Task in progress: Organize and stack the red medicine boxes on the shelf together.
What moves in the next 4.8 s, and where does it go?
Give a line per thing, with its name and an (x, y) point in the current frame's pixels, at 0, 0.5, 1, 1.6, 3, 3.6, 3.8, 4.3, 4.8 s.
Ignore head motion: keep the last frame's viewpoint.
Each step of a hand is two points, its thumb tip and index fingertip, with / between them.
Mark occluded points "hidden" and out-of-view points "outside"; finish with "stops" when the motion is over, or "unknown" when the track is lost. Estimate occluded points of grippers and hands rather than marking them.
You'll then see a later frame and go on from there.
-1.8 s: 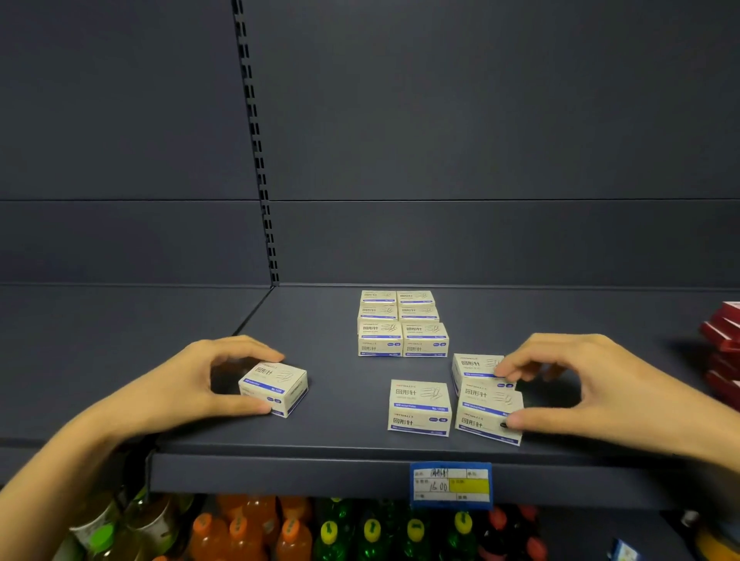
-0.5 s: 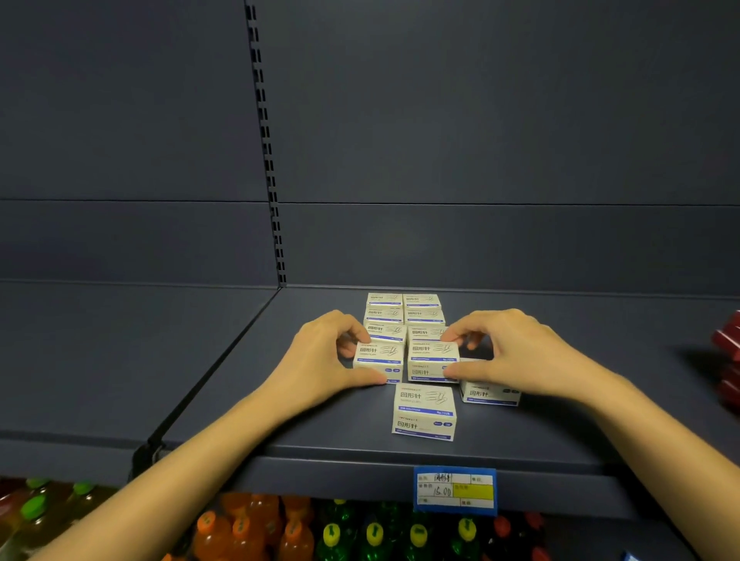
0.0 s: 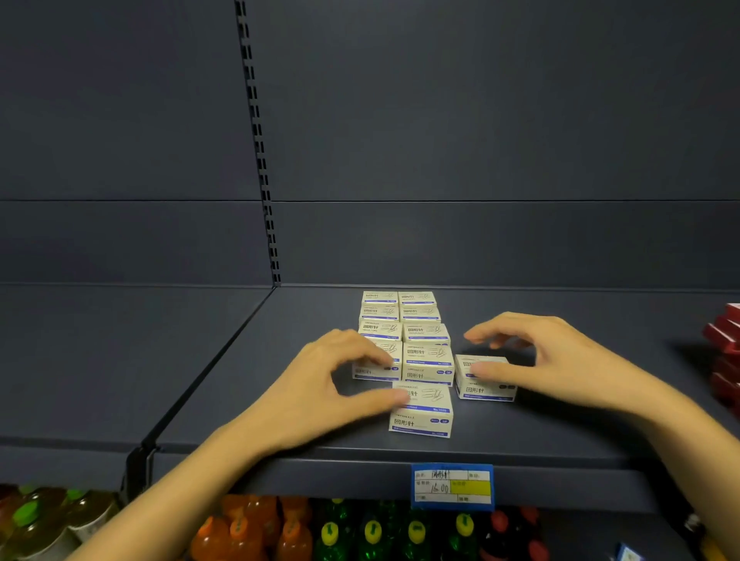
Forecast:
white and blue box: (379, 360) (379, 360) (379, 360) (379, 360) (379, 360) (380, 353) (390, 354) (400, 353) (400, 353)
white and blue box: (428, 362) (428, 362) (428, 362) (428, 362) (428, 362) (430, 354) (440, 356) (447, 357) (447, 357)
white and blue box: (422, 408) (418, 409) (366, 396) (376, 387) (380, 391) (380, 391) (380, 391) (380, 391) (402, 392)
white and blue box: (484, 378) (489, 379) (446, 398) (431, 389) (439, 393) (439, 393) (439, 393) (439, 393) (457, 392)
left hand: (409, 399)/(401, 364) (416, 430)/(416, 380) (363, 418)/(365, 377) (377, 405)/(368, 366) (370, 294)/(391, 294) (367, 284)/(384, 310) (373, 283)/(391, 309) (359, 304)/(379, 310) (383, 304)/(416, 318)
right hand: (474, 369)/(457, 336) (495, 393)/(481, 358) (454, 415)/(445, 377) (432, 401)/(429, 367) (427, 293)/(418, 285) (432, 280)/(415, 306) (441, 280)/(424, 307) (465, 301)/(447, 321) (455, 304)/(421, 321)

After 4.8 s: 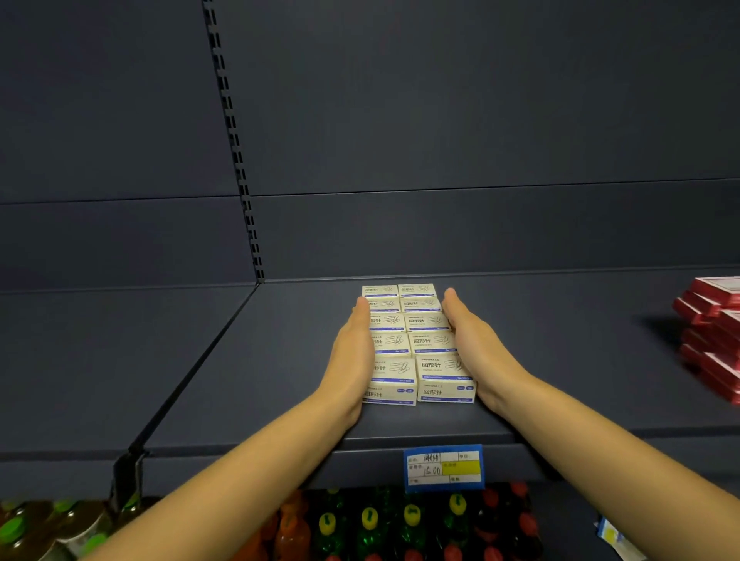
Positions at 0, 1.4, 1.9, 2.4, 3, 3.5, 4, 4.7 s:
white and blue box: (392, 381) hidden (442, 364) stops
white and blue box: (445, 377) (558, 353) stops
red and white box: hidden outside (671, 254) (591, 292) (578, 289) (631, 288) stops
red and white box: hidden outside outside (652, 287) (620, 288) (682, 284) stops
red and white box: hidden (701, 309) (701, 309) (701, 309) (701, 309) outside outside (590, 278)
red and white box: hidden outside outside outside outside outside outside (658, 266)
left hand: (368, 295)/(402, 307) outside/(734, 276) (665, 260)/(644, 247) (583, 296)/(572, 284) (573, 291)/(556, 270) outside/(724, 285) (736, 303)/(721, 288) (568, 282)/(558, 275)
right hand: (440, 292)/(407, 310) outside outside (666, 291)/(645, 278) (638, 287)/(622, 270) outside outside (673, 269)/(650, 261)

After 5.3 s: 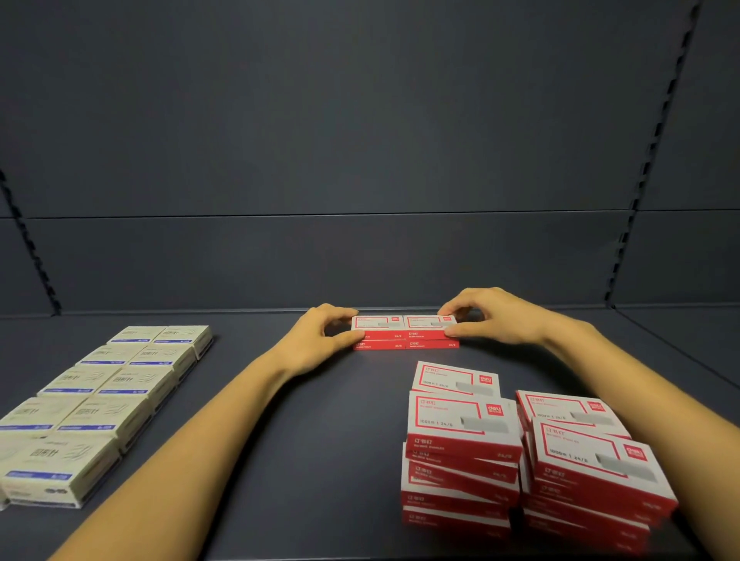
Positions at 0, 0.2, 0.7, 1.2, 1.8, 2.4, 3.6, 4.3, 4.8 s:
red and white box: (464, 425) (464, 425) (464, 425) (447, 410) (376, 356) (383, 356) (385, 367) stops
red and white box: (457, 379) (457, 379) (457, 379) (459, 374) (444, 348) (439, 355) (443, 372) stops
red and white box: (462, 462) (462, 462) (462, 462) (462, 462) (462, 462) (462, 462) (384, 343) stops
red and white box: hidden hidden hidden hidden (471, 397) (471, 397) (468, 409) (448, 344) (439, 346)
left hand: (363, 330)/(371, 312) (362, 325)/(360, 302) (424, 403)/(437, 370) (421, 419)/(425, 384) (368, 358)/(365, 345) (369, 359)/(367, 338) (355, 357)/(363, 331) (370, 356)/(370, 340) (363, 351)/(360, 335)
right hand: (442, 330)/(434, 317) (449, 324)/(441, 302) (500, 386)/(467, 359) (490, 409)/(478, 382) (463, 353)/(456, 337) (459, 361)/(449, 342) (488, 426)/(481, 405) (460, 352)/(450, 331) (452, 350)/(443, 332)

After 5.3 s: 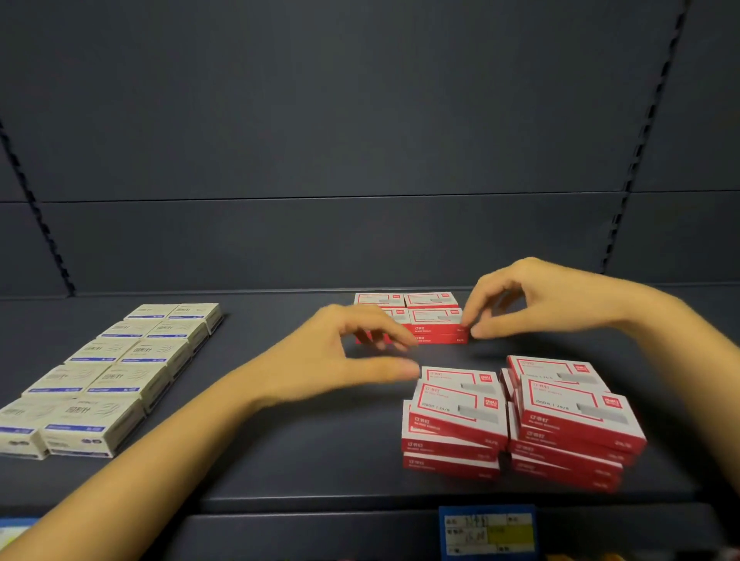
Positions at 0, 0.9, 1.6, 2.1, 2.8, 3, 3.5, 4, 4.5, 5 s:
red and white box: (458, 413) (358, 341) (380, 350) (384, 369) stops
red and white box: (460, 378) (454, 377) (446, 352) (443, 357) (444, 379) stops
red and white box: (449, 446) (449, 446) (449, 446) (449, 446) (374, 344) (370, 331) (379, 341) stops
red and white box: hidden hidden (458, 394) (458, 394) (456, 400) (458, 403) (451, 344) (442, 341) (447, 350) (447, 350)
red and white box: (450, 466) (450, 466) (450, 466) (450, 466) (450, 466) (450, 466) (450, 466) (450, 466) (452, 460) (390, 396)
left hand: (419, 370)/(419, 346) (346, 348)/(343, 328) (367, 354)/(362, 336) (407, 381)/(407, 355) (359, 358)/(364, 329) (358, 340)/(363, 320) (368, 347)/(366, 328) (370, 347)/(359, 328) (440, 476)/(438, 417) (376, 406)/(377, 366)
right hand: (472, 332)/(460, 326) (460, 385)/(460, 370) (447, 357)/(441, 330) (455, 353)/(444, 342) (464, 413)/(456, 388) (462, 411)/(458, 393) (462, 357)/(458, 335) (447, 343)/(440, 321) (539, 352)/(512, 346) (623, 465)/(570, 393)

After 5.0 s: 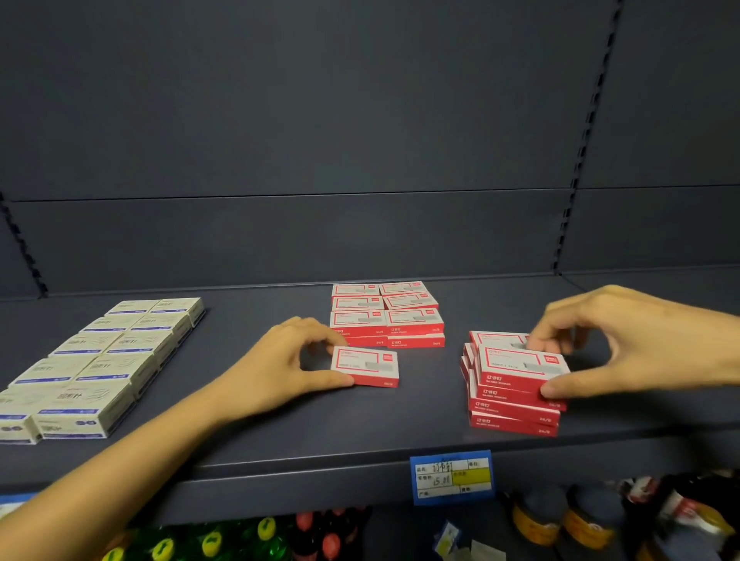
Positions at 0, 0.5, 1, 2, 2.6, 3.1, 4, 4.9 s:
red and white box: (524, 369) (431, 338) (423, 357) (443, 364) (443, 364) (443, 364) hidden hidden
red and white box: (520, 394) (520, 394) (520, 394) (525, 383) (357, 350) (364, 347) stops
red and white box: (502, 340) (502, 340) (502, 340) (536, 320) (442, 325) (426, 342) (432, 340) (432, 340)
red and white box: (515, 409) (515, 409) (515, 409) (515, 409) (515, 409) (515, 409) (517, 398) (357, 387)
red and white box: hidden hidden hidden (506, 358) (506, 358) (506, 358) (524, 333) (435, 372)
left hand: (354, 379)/(354, 346) (348, 370)/(337, 344) (354, 370)/(339, 344) (500, 392)/(494, 349) (343, 366)/(342, 336) (351, 364)/(344, 331) (498, 412)/(487, 363) (349, 411)/(350, 370)
right hand: (553, 402)/(517, 354) (436, 345)/(429, 315) (423, 348)/(419, 325) (561, 341)/(531, 319) (452, 335)/(437, 312) (441, 344)/(424, 318) (553, 354)/(522, 330) (451, 384)/(428, 348)

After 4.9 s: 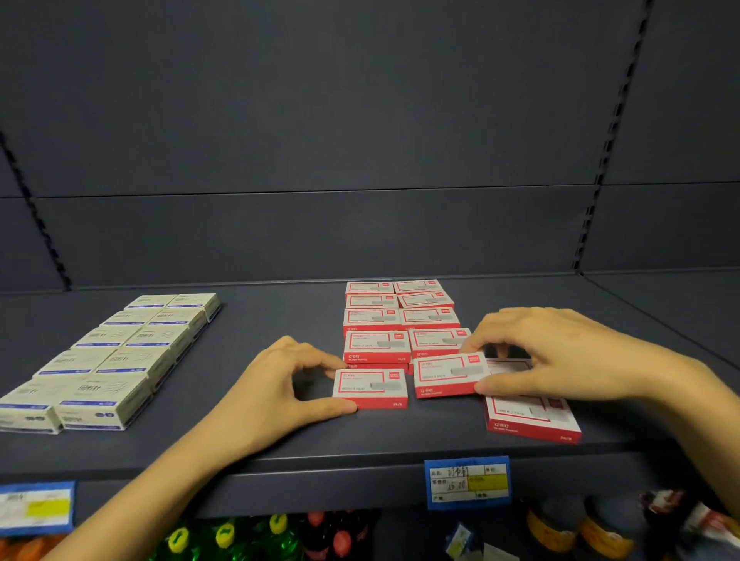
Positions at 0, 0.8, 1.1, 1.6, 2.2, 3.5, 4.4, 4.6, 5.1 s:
red and white box: (371, 387) (379, 396) (379, 396) (379, 396) (379, 396) (374, 401) (372, 408) stops
red and white box: (451, 374) (450, 384) (450, 384) (450, 384) (450, 384) (447, 396) stops
red and white box: (532, 418) (532, 418) (532, 418) (540, 418) (371, 369) (374, 376) stops
red and white box: (509, 367) (509, 367) (520, 372) (566, 359) (482, 346) (444, 370) stops
left hand: (362, 411)/(363, 369) (407, 398)/(389, 359) (494, 418)/(481, 370) (536, 431)/(531, 382) (365, 396)/(365, 350) (352, 310)/(392, 328) (345, 265)/(365, 297) (346, 258)/(368, 281) (346, 261)/(365, 283)
right hand: (467, 386)/(443, 349) (539, 371)/(509, 344) (553, 394)/(518, 363) (603, 382)/(565, 351) (519, 368)/(482, 332) (460, 318)/(432, 337) (444, 258)/(421, 287) (437, 252)/(422, 270) (430, 262)/(411, 279)

